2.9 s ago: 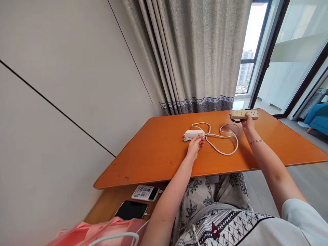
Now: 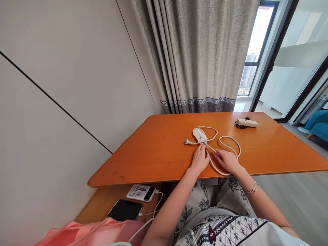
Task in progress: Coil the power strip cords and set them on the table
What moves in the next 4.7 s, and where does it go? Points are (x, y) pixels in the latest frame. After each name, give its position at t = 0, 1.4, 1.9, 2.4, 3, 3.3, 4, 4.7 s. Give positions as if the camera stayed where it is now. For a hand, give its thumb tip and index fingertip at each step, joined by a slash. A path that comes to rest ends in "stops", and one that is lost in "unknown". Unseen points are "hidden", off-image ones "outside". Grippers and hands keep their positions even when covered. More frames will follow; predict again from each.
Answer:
white power strip with blue sockets and white cord: (200, 136) (194, 150) (193, 151) (191, 150) (159, 150) (162, 147) (196, 163) (200, 151)
left hand: (205, 154)/(208, 150) (165, 127)/(165, 123) (217, 160)/(215, 164) (160, 124)/(166, 138) (105, 145)/(116, 151) (123, 140)/(130, 150) (171, 133)/(179, 141) (200, 142)/(204, 141)
right hand: (215, 155)/(214, 153) (217, 163)/(215, 163) (224, 154)/(223, 154) (237, 144)/(236, 145) (252, 142)/(266, 130) (266, 137)/(267, 133) (215, 155)/(210, 146) (205, 162)/(202, 149)

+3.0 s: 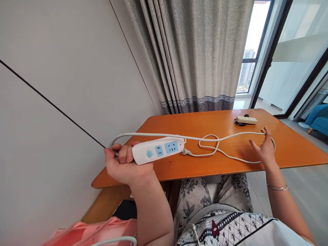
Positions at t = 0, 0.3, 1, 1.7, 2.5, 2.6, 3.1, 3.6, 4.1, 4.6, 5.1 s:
white power strip with blue sockets and white cord: (158, 150) (162, 147) (195, 161) (199, 150) (199, 186) (200, 190) (199, 181) (179, 177) (169, 196) (160, 183) (175, 173)
left hand: (106, 146)/(116, 152) (123, 142)/(131, 151) (170, 132)/(178, 140) (198, 141)/(202, 139) (208, 150)/(212, 158) (205, 148)/(207, 159) (182, 135)/(183, 146) (147, 137)/(153, 147) (129, 154)/(138, 159) (114, 148)/(124, 156) (138, 141)/(146, 153)
right hand: (251, 139)/(264, 127) (264, 133)/(265, 129) (214, 153)/(209, 144) (205, 160)/(201, 147) (221, 138)/(217, 131) (218, 136)/(212, 134) (216, 149)/(210, 143) (225, 159)/(223, 157) (252, 141)/(256, 135) (286, 139)/(285, 132) (244, 154)/(247, 144)

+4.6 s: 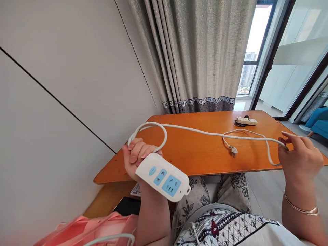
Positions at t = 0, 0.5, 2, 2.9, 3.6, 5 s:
white power strip with blue sockets and white cord: (162, 177) (176, 170) (197, 161) (199, 187) (170, 205) (183, 198)
left hand: (120, 143)/(129, 151) (142, 137)/(149, 149) (184, 144)/(182, 150) (200, 154)/(204, 162) (146, 153)/(156, 163) (170, 150)/(178, 161)
right hand: (284, 139)/(283, 132) (243, 153)/(246, 143) (207, 172)/(204, 160) (212, 156)/(209, 143) (229, 131)/(234, 142) (212, 137)/(208, 139)

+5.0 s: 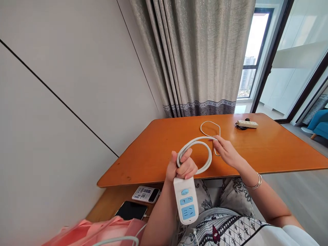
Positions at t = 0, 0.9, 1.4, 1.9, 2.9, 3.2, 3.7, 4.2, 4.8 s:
white power strip with blue sockets and white cord: (186, 200) (195, 163) (199, 177) (208, 173) (196, 177) (197, 169) (201, 156) (201, 203) (199, 202)
left hand: (173, 152)/(181, 163) (189, 146)/(187, 150) (196, 156)/(200, 157) (208, 168)/(211, 173) (157, 147)/(173, 157) (169, 157)/(180, 157) (211, 162)/(204, 163) (200, 164)/(208, 176) (186, 155)/(196, 167)
right hand: (213, 139)/(209, 141) (207, 181)/(201, 170) (201, 209)/(202, 201) (214, 194)/(209, 190) (212, 170)/(207, 153) (210, 171)/(205, 155) (210, 188)/(208, 182) (220, 157)/(213, 152) (214, 153)/(207, 146)

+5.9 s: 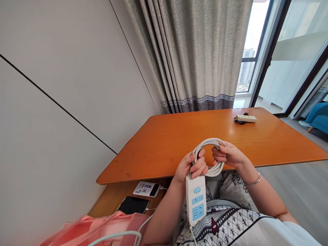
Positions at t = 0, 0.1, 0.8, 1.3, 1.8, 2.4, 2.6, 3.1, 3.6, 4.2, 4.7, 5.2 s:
white power strip with blue sockets and white cord: (196, 198) (197, 198) (197, 194) (202, 191) (197, 166) (198, 172) (198, 175) (200, 187) (200, 192) (204, 177) (205, 177) (208, 179)
left hand: (196, 155)/(196, 159) (195, 151)/(198, 159) (187, 141)/(191, 152) (184, 142)/(190, 156) (163, 148)/(175, 153) (195, 154)/(200, 159) (195, 150)/(202, 154) (198, 149)/(205, 161) (193, 151)/(195, 154) (206, 148)/(205, 141) (206, 154)/(210, 140) (206, 146)/(205, 150)
right hand: (219, 147)/(215, 151) (222, 140)/(218, 153) (215, 141)/(206, 141) (212, 143)/(204, 146) (205, 167)/(201, 151) (209, 165)/(208, 165) (207, 168)/(209, 171) (202, 161)/(202, 166) (209, 152)/(204, 140) (211, 146)/(210, 144) (218, 135)/(214, 146) (216, 141)/(217, 144)

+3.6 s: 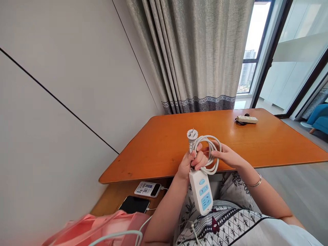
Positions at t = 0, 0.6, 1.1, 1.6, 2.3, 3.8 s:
white power strip with blue sockets and white cord: (201, 191) (206, 177) (206, 178) (209, 179) (217, 173) (213, 147)
left hand: (195, 151)/(197, 154) (208, 148)/(206, 141) (207, 154)/(211, 140) (207, 146)/(207, 150) (207, 138)/(206, 147) (206, 143)/(207, 142)
right hand: (211, 153)/(205, 140) (213, 147)/(211, 144) (219, 135)/(215, 147) (217, 141)/(218, 145) (225, 133)/(218, 143) (217, 140)/(212, 137)

